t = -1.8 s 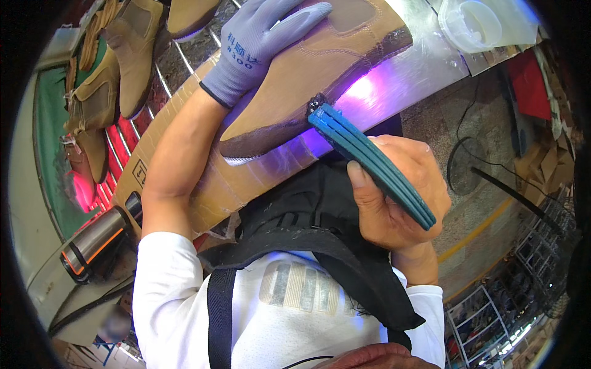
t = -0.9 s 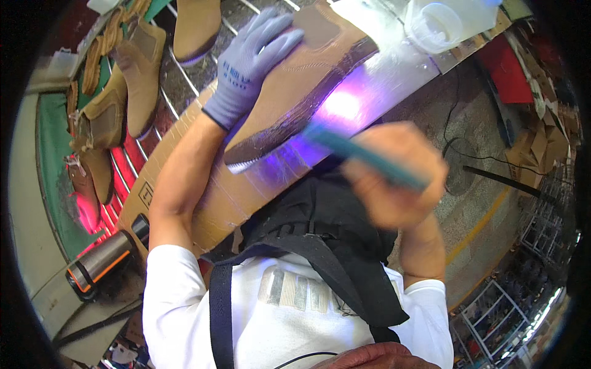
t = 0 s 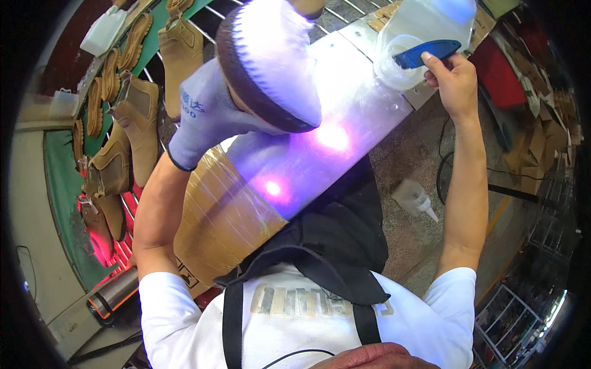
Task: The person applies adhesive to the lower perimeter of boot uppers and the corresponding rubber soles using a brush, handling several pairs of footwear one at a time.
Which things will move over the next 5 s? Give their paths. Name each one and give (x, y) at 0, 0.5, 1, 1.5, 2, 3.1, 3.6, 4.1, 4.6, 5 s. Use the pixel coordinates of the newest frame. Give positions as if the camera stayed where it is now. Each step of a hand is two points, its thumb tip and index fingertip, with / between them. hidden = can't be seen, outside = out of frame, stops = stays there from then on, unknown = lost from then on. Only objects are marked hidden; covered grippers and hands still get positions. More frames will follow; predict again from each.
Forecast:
blue adhesive brush: (427, 53) (428, 84) (433, 127) (438, 148) (463, 182) (465, 189) (426, 190) (411, 175) (440, 64) (402, 54)
tan suede boot upper: (268, 69) (300, 109) (303, 123) (311, 135) (323, 137) (324, 134) (308, 136) (288, 130) (266, 133) (285, 116)
left hand: (276, 119)/(257, 56) (246, 93)/(259, 37) (245, 96)/(278, 57) (249, 103)/(288, 57) (248, 120)/(298, 55) (282, 169)/(285, 114) (309, 194)/(275, 125) (259, 173)/(250, 99) (265, 105)/(279, 95) (270, 119)/(277, 81)
right hand: (425, 54)/(425, 58) (438, 85)/(431, 85) (448, 139)/(439, 107) (446, 172)/(445, 133) (466, 202)/(470, 164) (461, 186)/(480, 161) (425, 191)/(433, 169) (410, 178)/(416, 155) (442, 64)/(439, 62) (401, 58)/(406, 54)

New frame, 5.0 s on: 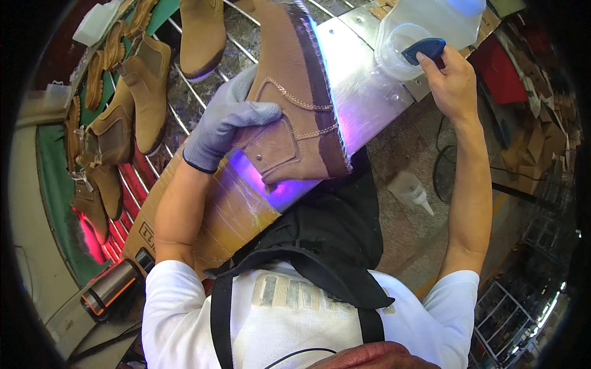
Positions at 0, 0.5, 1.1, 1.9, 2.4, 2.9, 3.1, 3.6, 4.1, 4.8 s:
blue adhesive brush: (423, 50) (443, 62) (404, 80) (345, 159) (304, 217) (346, 133) (360, 162) (387, 147) (342, 210) (331, 214)
tan suede boot upper: (294, 106) (272, 130) (269, 141) (261, 148) (256, 154) (254, 145) (249, 150) (256, 161) (244, 170) (229, 183)
left hand: (277, 108)/(286, 66) (248, 115)/(272, 90) (247, 131)/(272, 104) (238, 133)/(263, 104) (239, 131)/(259, 109) (231, 106)/(254, 95) (226, 116)/(253, 93) (239, 128)/(259, 103) (234, 132)/(245, 104) (217, 142)/(234, 114)
right hand: (422, 53)/(427, 50) (456, 64)/(447, 61) (410, 90)/(411, 63) (336, 163)/(340, 138) (309, 217)/(296, 197) (344, 145)/(347, 122) (360, 179)/(365, 153) (374, 161)/(386, 132) (332, 219)/(341, 198) (323, 225)/(325, 202)

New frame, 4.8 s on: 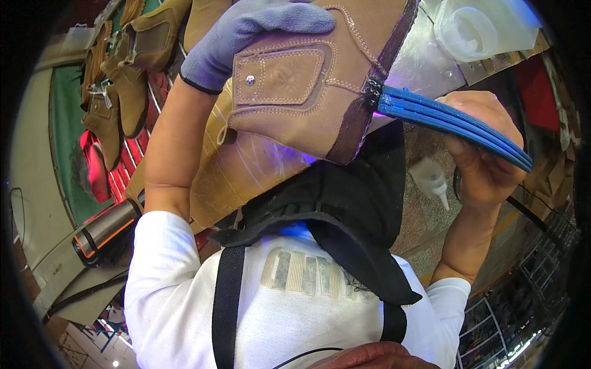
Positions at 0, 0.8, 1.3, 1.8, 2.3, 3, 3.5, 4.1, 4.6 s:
blue adhesive brush: (452, 122) (449, 121) (467, 107) (455, 127) (454, 147) (434, 222) (425, 230) (432, 217) (426, 205)
tan suede boot upper: (319, 78) (320, 76) (310, 75) (307, 81) (305, 83) (292, 83) (303, 65) (318, 31) (318, 9)
left hand: (340, 18)/(341, 15) (305, 47)/(329, 13) (293, 34)/(318, 9) (275, 27)/(305, 14) (309, 12)/(311, 18) outside outside outside outside
right hand: (437, 136)/(452, 106) (435, 116)/(457, 95) (452, 127)/(468, 99) (435, 145)/(452, 118) (435, 170)/(445, 132) (439, 225)/(449, 183) (434, 223)/(449, 203) (446, 201)/(455, 217) (438, 196)/(452, 206)

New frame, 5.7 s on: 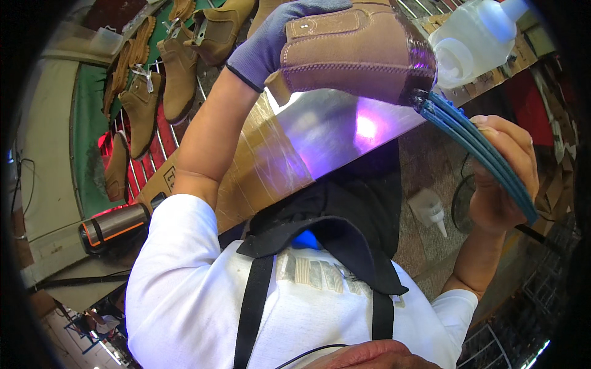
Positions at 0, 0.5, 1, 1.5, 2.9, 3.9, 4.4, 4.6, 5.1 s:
blue adhesive brush: (478, 148) (474, 108) (436, 43) (405, 176) (406, 95) (408, 98) (424, 96) (453, 95) (468, 62)
tan suede boot upper: (356, 54) (340, 77) (322, 92) (315, 85) (288, 29) stops
tan suede boot upper: (222, 30) (222, 30) (222, 30) (222, 30) (222, 30) (229, 31) (222, 9) (229, 21) (304, 116)
left hand: (337, 10)/(357, 9) (330, 31)/(348, 21) (312, 90)/(327, 82) (304, 82)/(318, 73) (387, 11)/(362, 11) (250, 19)/(231, 15) (189, 7)/outside (255, 53)/(259, 42) (295, 92)/(302, 76)
right hand: (470, 153)/(487, 125) (486, 124)/(482, 96) (435, 42)/(428, 40) (397, 188)/(407, 168) (410, 92)/(406, 102) (420, 97)/(415, 99) (434, 95)/(426, 98) (459, 100)/(453, 94) (466, 64)/(469, 65)

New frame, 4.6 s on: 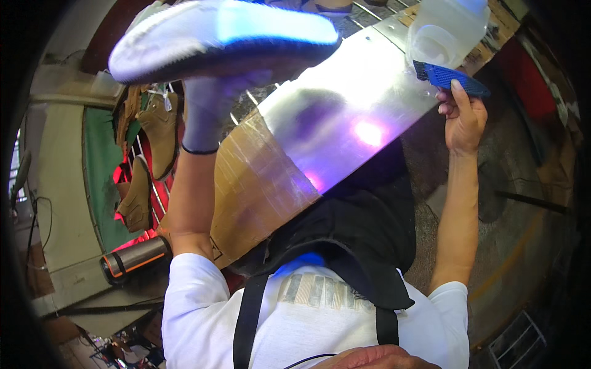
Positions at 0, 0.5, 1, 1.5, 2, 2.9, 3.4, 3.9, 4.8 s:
blue adhesive brush: (451, 78) (457, 43) (460, 50) (424, 91) (401, 87) (379, 119) (381, 128) (372, 137) (354, 157)
tan suede boot upper: (226, 44) (313, 119) (311, 119) (312, 123) (308, 121) (304, 130) (297, 131) (297, 137) (292, 144)
left hand: (257, 71)/(258, 60) (301, 103)/(305, 87) (297, 116)/(305, 99) (290, 127)/(296, 115) (289, 130)/(295, 122) (280, 137)/(288, 127) (281, 128)/(286, 114) (283, 135)/(290, 120) (275, 141)/(285, 130)
right hand: (457, 82)/(451, 77) (456, 45)/(459, 45) (461, 47)/(461, 51) (433, 90)/(425, 88) (409, 88)/(402, 87) (372, 124)/(376, 110) (382, 134)/(375, 127) (365, 155)/(371, 142) (347, 163)/(350, 149)

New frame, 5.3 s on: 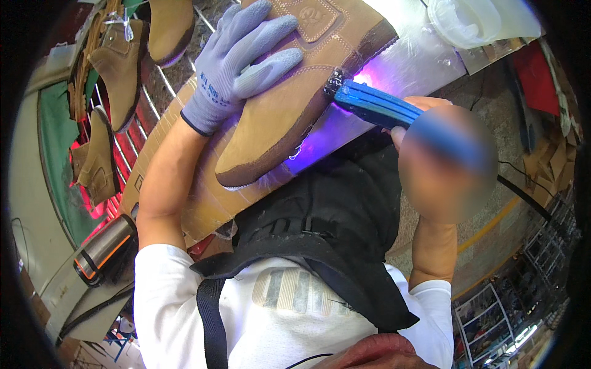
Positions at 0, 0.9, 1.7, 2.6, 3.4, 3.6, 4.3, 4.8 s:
blue adhesive brush: (402, 115) (317, 214) (523, 67) (494, 45) (495, 84) (490, 89) (519, 161) (541, 192)
tan suede boot upper: (300, 83) (287, 104) (247, 48) (305, 29) (296, 59) (301, 67) (313, 69) (324, 50)
left hand: (277, 68)/(294, 46) (274, 69)/(297, 51) (245, 46)/outside (235, 19)/outside (208, 37)/outside (213, 42)/outside (209, 66)/outside (213, 84)/outside
right hand: (392, 127)/(403, 106) (323, 221)/(321, 196) (523, 68)/(516, 65) (501, 50)/(490, 45) (509, 108)/(509, 58) (501, 114)/(501, 56) (516, 194)/(529, 135) (530, 207)/(563, 157)

